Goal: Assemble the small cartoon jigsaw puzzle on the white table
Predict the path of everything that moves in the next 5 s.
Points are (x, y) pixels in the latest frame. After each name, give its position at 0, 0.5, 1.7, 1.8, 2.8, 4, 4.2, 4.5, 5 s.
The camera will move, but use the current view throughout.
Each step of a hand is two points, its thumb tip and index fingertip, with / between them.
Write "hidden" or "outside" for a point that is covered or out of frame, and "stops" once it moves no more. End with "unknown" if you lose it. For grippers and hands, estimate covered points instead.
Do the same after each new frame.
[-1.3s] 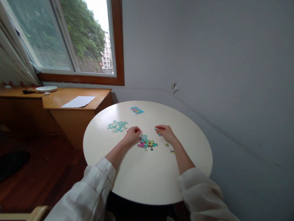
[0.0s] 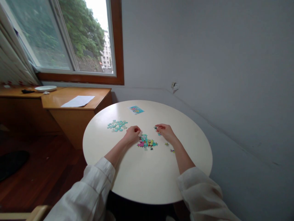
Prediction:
teal and black puzzle piece: (156, 128) (153, 130) (150, 139) (150, 139) (149, 142) (149, 139) (148, 143) (147, 147) (147, 147)
right hand: (156, 128)/(155, 127) (153, 131)/(154, 131) (149, 141)/(150, 140) (149, 141)/(150, 140) (149, 143)/(149, 142) (147, 140)/(149, 140) (147, 144)/(148, 144) (147, 148)/(147, 148) (147, 148)/(147, 149)

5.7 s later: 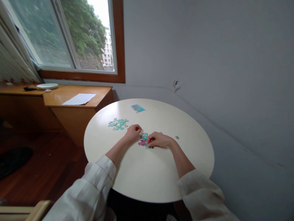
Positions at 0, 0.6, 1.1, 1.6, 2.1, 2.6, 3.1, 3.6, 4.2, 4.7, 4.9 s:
right hand: (148, 146)/(148, 147) (148, 146)/(148, 147) (148, 146)/(148, 146) (147, 147)/(150, 143) (147, 142)/(151, 139) (147, 136)/(152, 135) (148, 133)/(153, 132) (156, 127)/(158, 127) (160, 134)/(162, 133) stops

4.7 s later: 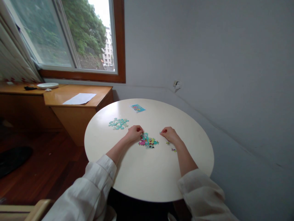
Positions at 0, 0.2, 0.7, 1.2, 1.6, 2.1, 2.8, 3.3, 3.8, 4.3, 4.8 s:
teal puzzle piece: (161, 133) (161, 133) (161, 133) (154, 130) (147, 130) (146, 130) (143, 131) (141, 134) stops
left hand: (141, 132)/(143, 133) (141, 132)/(143, 133) (141, 132)/(143, 133) (142, 131)/(143, 132) (146, 132)/(147, 128) (145, 131)/(146, 130) (143, 129)/(142, 131) (142, 131)/(140, 133) stops
right hand: (161, 134)/(162, 134) (160, 133)/(162, 133) (160, 134)/(162, 132) (154, 129)/(155, 130) (147, 129)/(149, 130) (147, 130)/(149, 130) (148, 130)/(149, 130) (149, 132)/(148, 132) stops

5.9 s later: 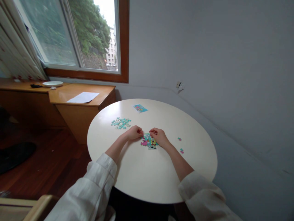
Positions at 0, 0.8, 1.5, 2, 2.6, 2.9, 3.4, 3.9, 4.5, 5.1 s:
right hand: (150, 134)/(149, 134) (151, 134)/(149, 133) (151, 134)/(149, 133) (151, 134)/(149, 133) (151, 134)/(149, 134) (151, 134)/(149, 134) (150, 134)/(149, 134) (151, 134)/(149, 134) (151, 133)/(149, 133) (155, 130)/(156, 131)

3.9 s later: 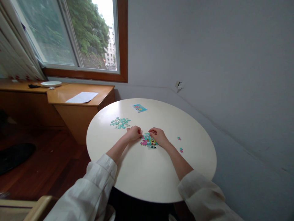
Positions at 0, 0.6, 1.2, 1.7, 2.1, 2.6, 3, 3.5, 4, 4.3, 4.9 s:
right hand: (150, 134)/(148, 133) (150, 132)/(149, 132) (154, 130)/(155, 131) (154, 129)/(156, 130) (152, 129)/(155, 131) (152, 129)/(155, 131) (150, 129)/(155, 132) (149, 129)/(157, 133) (149, 129)/(157, 133) (152, 125)/(158, 132) (168, 117)/(165, 129)

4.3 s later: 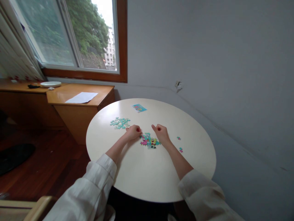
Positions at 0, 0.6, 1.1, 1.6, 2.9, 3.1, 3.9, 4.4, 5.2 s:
yellow-green puzzle piece: hidden hidden hidden hidden (169, 144) (169, 144) (168, 142) (165, 139) (165, 139)
pink and blue puzzle piece: (181, 150) (181, 150) (181, 150) (181, 150) (181, 150) (181, 150) (177, 142) (174, 138) (174, 138)
right hand: (152, 125)/(158, 132) (167, 117)/(164, 129) (164, 118)/(164, 129) (166, 117)/(166, 128) (175, 136)/(179, 142) (175, 139)/(178, 145) (169, 141)/(169, 144) (177, 128)/(176, 130) (175, 129)/(175, 130)

